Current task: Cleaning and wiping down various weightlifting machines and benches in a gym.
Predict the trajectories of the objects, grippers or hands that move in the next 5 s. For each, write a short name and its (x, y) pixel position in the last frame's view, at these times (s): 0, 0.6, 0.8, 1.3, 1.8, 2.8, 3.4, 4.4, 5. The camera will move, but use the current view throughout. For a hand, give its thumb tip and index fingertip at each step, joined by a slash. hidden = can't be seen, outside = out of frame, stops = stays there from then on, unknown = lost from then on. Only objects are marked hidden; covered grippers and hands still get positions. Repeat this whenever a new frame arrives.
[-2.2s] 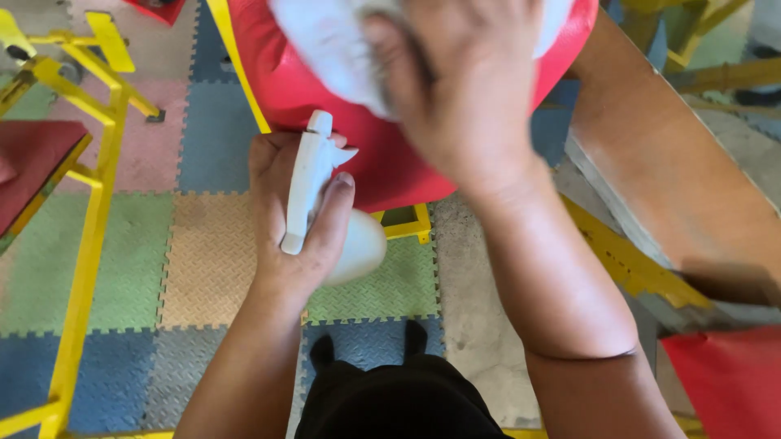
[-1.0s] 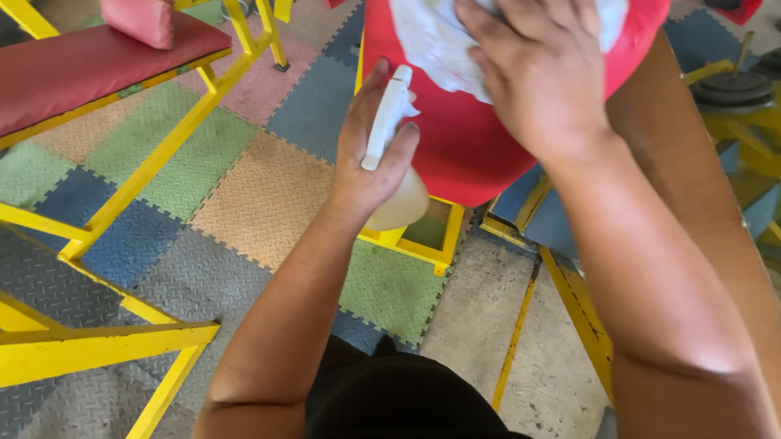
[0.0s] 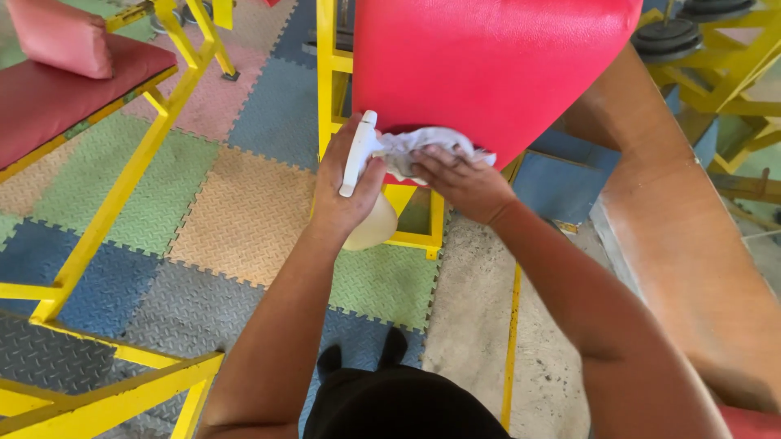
spray bottle with white trigger and yellowish body: (364, 189) (358, 191) (357, 191) (362, 201) (378, 215) (406, 213) (459, 202) (459, 197) (484, 198)
round white cleaning cloth: (430, 151) (400, 110) (396, 89) (415, 145) (480, 78) (432, 120) (531, 71) (490, 129) (517, 106)
left hand: (377, 163)/(371, 133) (372, 166)/(369, 139) (371, 167)/(364, 132) (377, 184)/(378, 151) (390, 196)/(390, 165) (419, 193)/(414, 165) (479, 187)/(476, 156) (477, 179)/(478, 153) (501, 178)/(502, 147)
right hand: (443, 178)/(414, 159) (400, 149)/(377, 130) (406, 130)/(380, 106) (421, 180)/(395, 158) (471, 127)/(455, 93) (445, 163)/(422, 134) (523, 119)/(521, 79) (501, 125)/(492, 106) (510, 125)/(516, 89)

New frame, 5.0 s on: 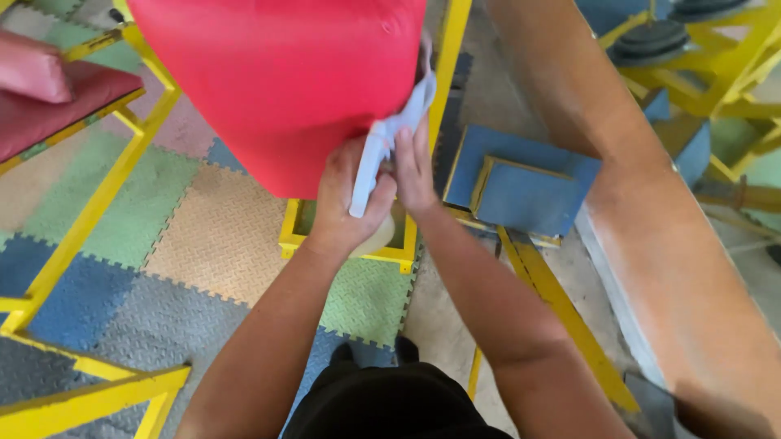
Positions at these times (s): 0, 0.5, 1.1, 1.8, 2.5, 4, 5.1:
spray bottle with white trigger and yellowish body: (367, 199) (401, 211) (400, 183) (363, 209) (380, 205) (322, 256) (252, 234)
round white cleaning cloth: (412, 104) (444, 94) (436, 128) (418, 175) (418, 80) (329, 183) (254, 103)
left hand: (385, 177)/(382, 146) (408, 194)/(405, 168) (410, 170)/(404, 143) (377, 196)/(375, 170) (387, 190)/(381, 167) (327, 241)/(315, 219) (258, 219)/(244, 195)
right hand: (402, 123)/(414, 85) (449, 98)/(429, 79) (444, 125)/(421, 115) (445, 161)/(422, 144) (425, 131)/(426, 87) (338, 208)/(324, 189) (259, 155)/(262, 138)

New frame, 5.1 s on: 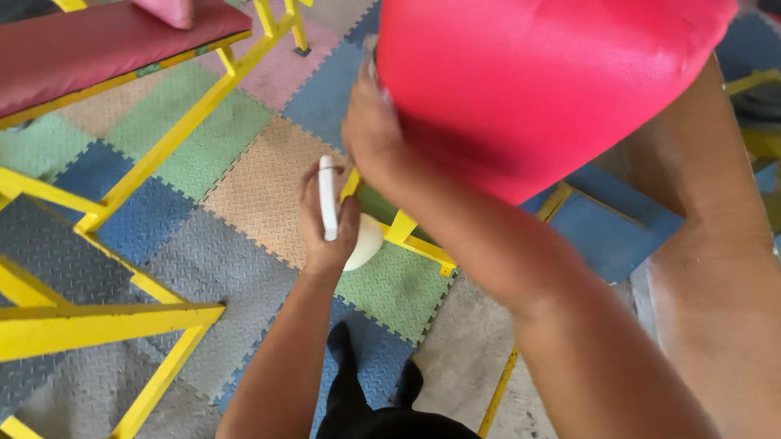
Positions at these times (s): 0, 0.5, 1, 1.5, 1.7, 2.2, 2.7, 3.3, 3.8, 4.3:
spray bottle with white trigger and yellowish body: (342, 219) (376, 232) (464, 202) (471, 165) (469, 177) (470, 219) (463, 246) (442, 242) (425, 257) (278, 415)
round white cleaning cloth: (375, 67) (425, 186) (560, 47) (610, 34) (549, 100) (608, 68) (490, 225) (707, 88) outside (189, 184)
left hand: (351, 204)/(345, 174) (387, 214)/(389, 187) (480, 185)/(485, 149) (490, 146)/(494, 107) (490, 158)/(491, 123) (490, 202)/(493, 168) (476, 236)/(484, 207) (468, 226)/(478, 186) (449, 239)/(436, 187) (285, 381)/(238, 360)
right hand: (363, 128)/(369, 107) (437, 212)/(424, 196) (554, 104)/(537, 56) (585, 55)/(645, 7) (513, 126)/(525, 101) (614, 89)/(602, 51) (499, 207)/(476, 185) (662, 158)/(707, 109) (414, 39)/outside (216, 173)/(202, 160)

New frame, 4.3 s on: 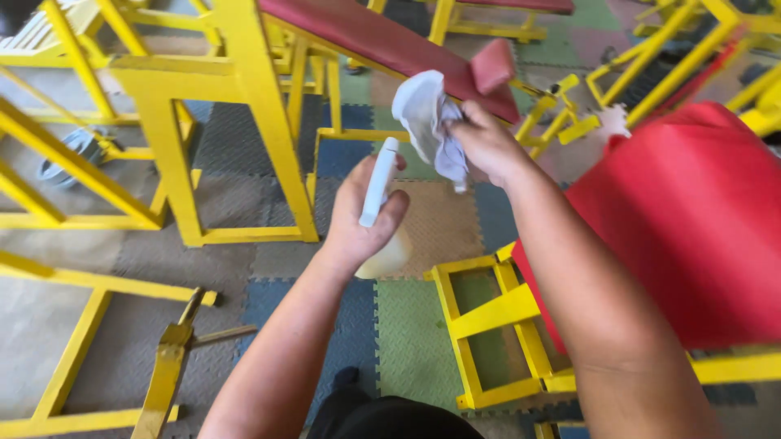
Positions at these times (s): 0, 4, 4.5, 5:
spray bottle with white trigger and yellowish body: (379, 210) outside (86, 13) hidden
round white cleaning cloth: (433, 126) hidden hidden outside
left hand: (397, 201)/(399, 168) outside outside (116, 140)/(81, 111)

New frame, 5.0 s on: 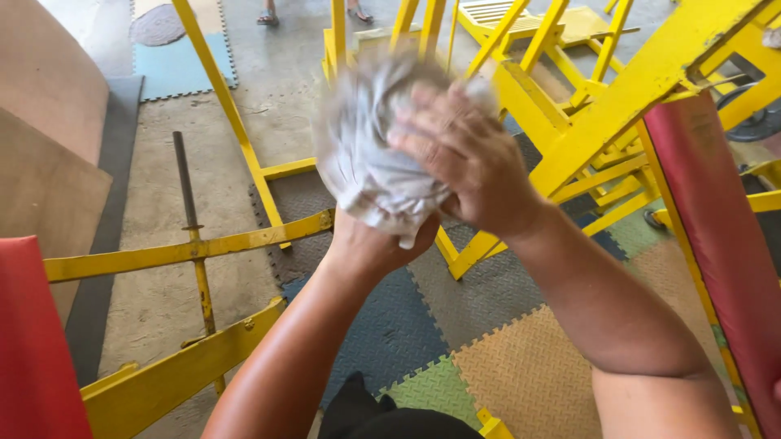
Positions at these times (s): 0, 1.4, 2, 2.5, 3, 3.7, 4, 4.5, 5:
round white cleaning cloth: (393, 144) outside outside outside outside outside outside outside outside
left hand: (429, 199)/(438, 167) outside outside outside outside outside outside outside outside
right hand: (400, 180)/(398, 131) outside outside outside outside outside outside outside outside

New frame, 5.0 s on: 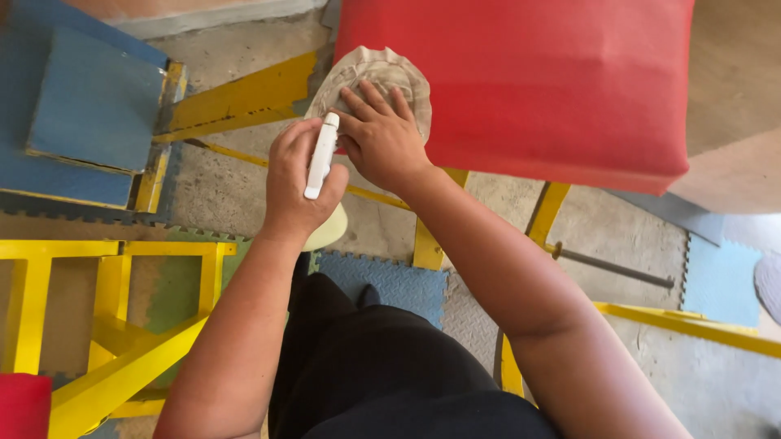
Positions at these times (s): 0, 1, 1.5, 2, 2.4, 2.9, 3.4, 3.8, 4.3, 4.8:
spray bottle with white trigger and yellowish body: (321, 185) (255, 123) (264, 131) (260, 134) (263, 123) (377, 177) (384, 185) (395, 179) (404, 173) (418, 171)
round white cleaning cloth: (371, 104) (334, 113) (339, 119) (345, 35) (339, 134) (430, 66) (415, 46) (502, 96) (479, 82) (591, 74)
left hand: (334, 165)/(329, 130) (278, 108)/(275, 80) (289, 114)/(283, 82) (280, 127)/(279, 99) (290, 111)/(287, 78) (397, 173)/(398, 121) (402, 179)/(380, 117) (416, 175)/(392, 103) (420, 167)/(395, 98) (438, 161)/(434, 110)
right hand: (341, 137)/(333, 108) (301, 150)/(306, 137) (308, 149)/(304, 124) (310, 59)/(309, 37) (318, 174)/(312, 152) (403, 102)/(399, 69) (391, 82)/(378, 55) (493, 134)/(474, 102) (458, 119)/(450, 79) (548, 105)/(556, 68)

